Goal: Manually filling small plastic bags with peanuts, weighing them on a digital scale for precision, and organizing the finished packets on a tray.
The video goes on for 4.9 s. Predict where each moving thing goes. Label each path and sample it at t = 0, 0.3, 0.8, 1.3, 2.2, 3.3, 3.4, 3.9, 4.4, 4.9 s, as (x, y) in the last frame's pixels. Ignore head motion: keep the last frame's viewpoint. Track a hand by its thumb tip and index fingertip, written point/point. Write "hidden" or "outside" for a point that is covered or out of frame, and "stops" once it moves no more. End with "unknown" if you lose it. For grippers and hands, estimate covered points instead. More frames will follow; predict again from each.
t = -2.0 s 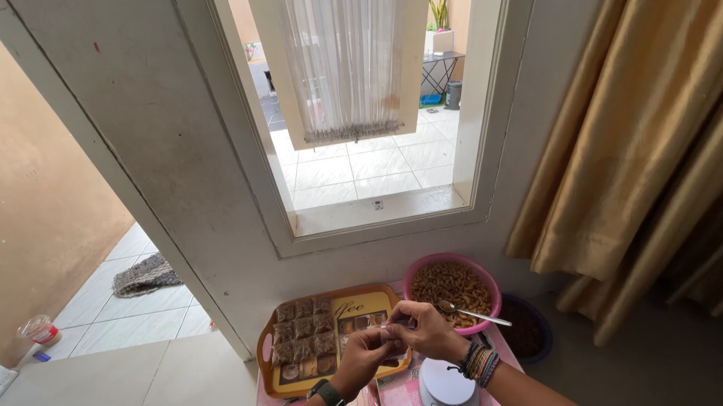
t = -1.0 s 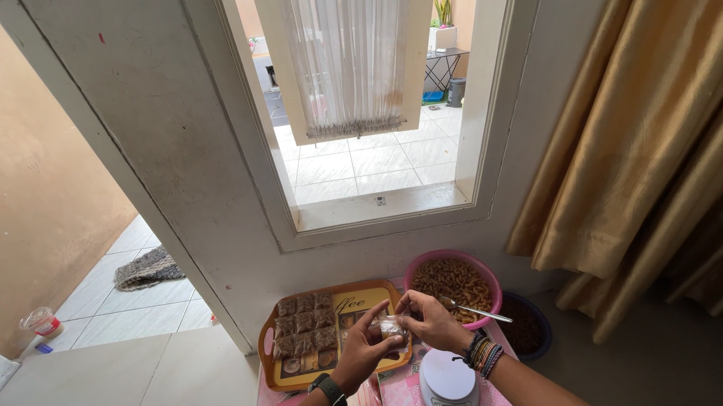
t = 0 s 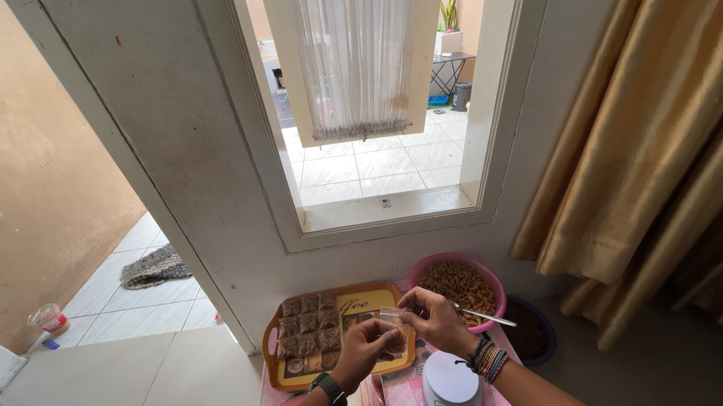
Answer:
small clear plastic bag of peanuts: (391, 325) (391, 325) (390, 325) (389, 329) (388, 328) (390, 316) (390, 317) (388, 318) (389, 317) (320, 308)
left hand: (397, 330)/(399, 333) (395, 329)/(395, 333) (393, 327)/(396, 333) (387, 322)/(383, 306) (380, 316)/(391, 320) (389, 326)/(392, 319) (392, 330)/(393, 320) (393, 329)/(393, 326) (390, 328)/(392, 325) (324, 308)/(317, 310)
right hand: (399, 315)/(400, 311) (394, 324)/(399, 329) (393, 320)/(404, 331) (396, 317)/(396, 309) (393, 337)/(390, 318) (395, 324)/(391, 308) (394, 324)/(391, 309) (392, 322)/(391, 307) (392, 322)/(396, 326) (411, 306)/(411, 296)

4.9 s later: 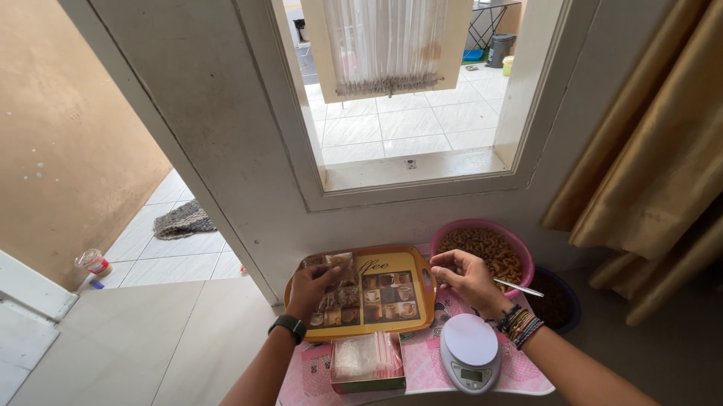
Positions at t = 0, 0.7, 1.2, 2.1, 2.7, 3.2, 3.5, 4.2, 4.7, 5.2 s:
small clear plastic bag of peanuts: (338, 266) (307, 319) (309, 320) (310, 320) (314, 317) (309, 322) stops
small clear plastic zip bag: hidden hidden hidden hidden hidden hidden hidden (371, 340) (376, 323) (406, 312)
left hand: (342, 267)/(335, 269) (306, 319)/(298, 323) (301, 320)/(293, 329) (302, 320)/(290, 328) (305, 322)/(309, 325) (330, 306)/(331, 304) (379, 366)/(376, 323) (379, 361)/(374, 331) (394, 346)/(387, 315) (419, 326)/(419, 299)
right hand: (431, 270)/(431, 259) (438, 273)/(437, 264) (436, 274)/(435, 265) (436, 275)/(435, 265) (437, 276)/(434, 265) (438, 276)/(436, 265) (438, 276)/(435, 269) (439, 275)/(437, 270) (424, 282)/(424, 289) (404, 302)/(415, 315)

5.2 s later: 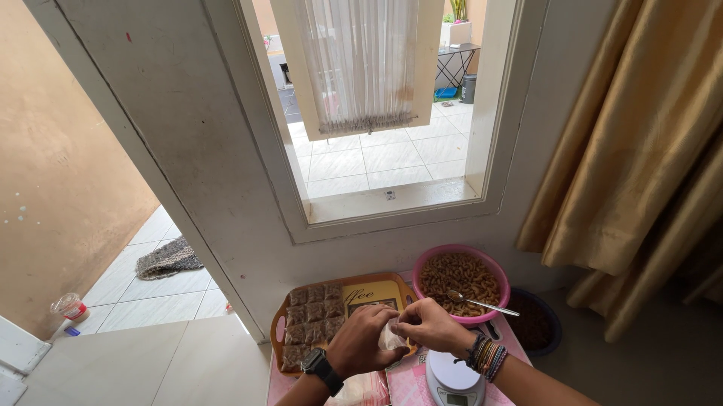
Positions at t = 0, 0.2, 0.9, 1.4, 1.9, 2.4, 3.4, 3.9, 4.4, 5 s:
small clear plastic zip bag: (392, 336) (395, 330) (401, 303) (405, 297) (399, 296) (397, 308) (398, 315) (398, 317) (397, 318) (391, 320)
left hand: (404, 349)/(404, 322) (410, 347)/(402, 307) (397, 305)/(400, 309) (402, 309)/(401, 301) (395, 307)/(395, 303) (398, 310)/(398, 297) (413, 337)/(402, 291) (412, 328)/(398, 295) (409, 326)/(399, 297) (406, 328)/(398, 302)
right hand: (390, 326)/(401, 338) (401, 320)/(405, 331) (391, 311)/(396, 316) (393, 314)/(394, 316) (394, 314)/(399, 316) (403, 312)/(398, 313) (404, 306)/(412, 308) (407, 313)/(409, 308) (408, 315)/(398, 315) (402, 308)/(403, 314)

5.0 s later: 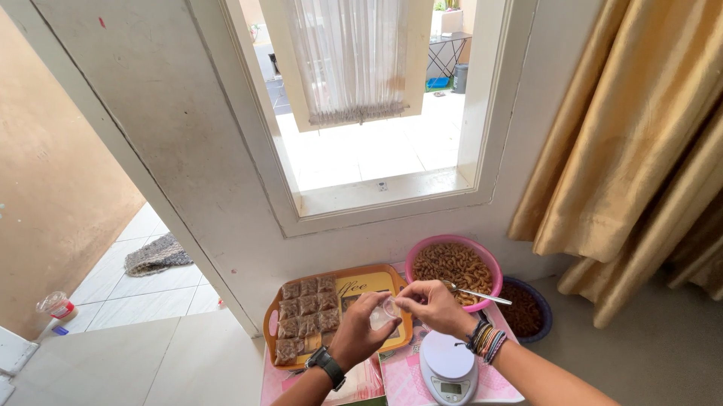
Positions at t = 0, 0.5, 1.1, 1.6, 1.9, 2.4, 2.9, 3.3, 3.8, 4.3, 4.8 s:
metal spoon: (476, 293) (471, 291) (474, 288) (467, 288) (468, 289) (465, 289) (449, 281) (422, 287) (443, 270) (457, 288) (455, 293)
left hand: (399, 321)/(392, 294) (390, 316)/(382, 291) (395, 315)/(386, 291) (394, 318)/(385, 294) (393, 320)/(384, 296) (393, 320)/(385, 298) (395, 318)/(386, 298) (398, 314)/(390, 298) (393, 312)/(388, 297) (390, 312)/(384, 290) (387, 310)/(381, 288)
right hand: (396, 301)/(396, 307) (474, 290)/(478, 287) (486, 295)/(478, 289) (480, 292)/(471, 288) (478, 291)/(473, 288) (476, 290)/(473, 291) (458, 282)/(461, 284) (429, 289)/(434, 291) (453, 275)/(452, 274) (468, 288)/(461, 288) (466, 293)/(461, 294)

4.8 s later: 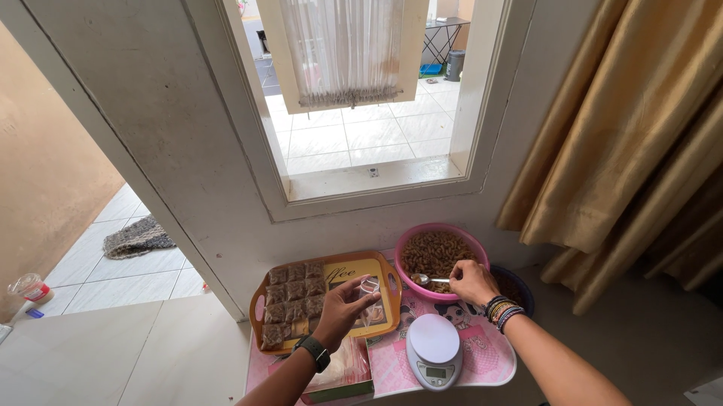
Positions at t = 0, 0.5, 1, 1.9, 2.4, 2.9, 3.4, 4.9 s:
metal spoon: (445, 281) (440, 269) (404, 277) (453, 282) (453, 278) (425, 271) (427, 263) (452, 283)
left hand: (378, 297)/(372, 275) (379, 299)/(376, 280) (384, 297)/(381, 295) (379, 298)/(377, 282) stops
right hand: (455, 281)/(451, 282) (450, 269)/(452, 273) (414, 278)/(417, 280) (462, 282)/(457, 283) (463, 276)/(462, 280) (438, 272)/(438, 275) (437, 264)/(438, 268) (457, 283)/(454, 285)

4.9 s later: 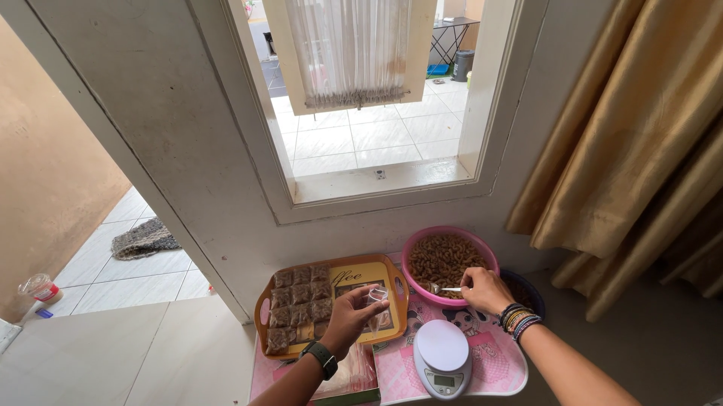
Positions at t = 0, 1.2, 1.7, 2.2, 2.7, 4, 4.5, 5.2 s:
metal spoon: (460, 289) (421, 280) (443, 267) (459, 286) (461, 287) (432, 276) (409, 281) (441, 269)
right hand: (465, 288)/(462, 291) (430, 279)/(434, 284) (450, 269)/(452, 271) (468, 284)/(468, 286) (471, 284)/(472, 286) (444, 276)/(445, 281) (419, 281)/(427, 285) (450, 269)/(454, 273)

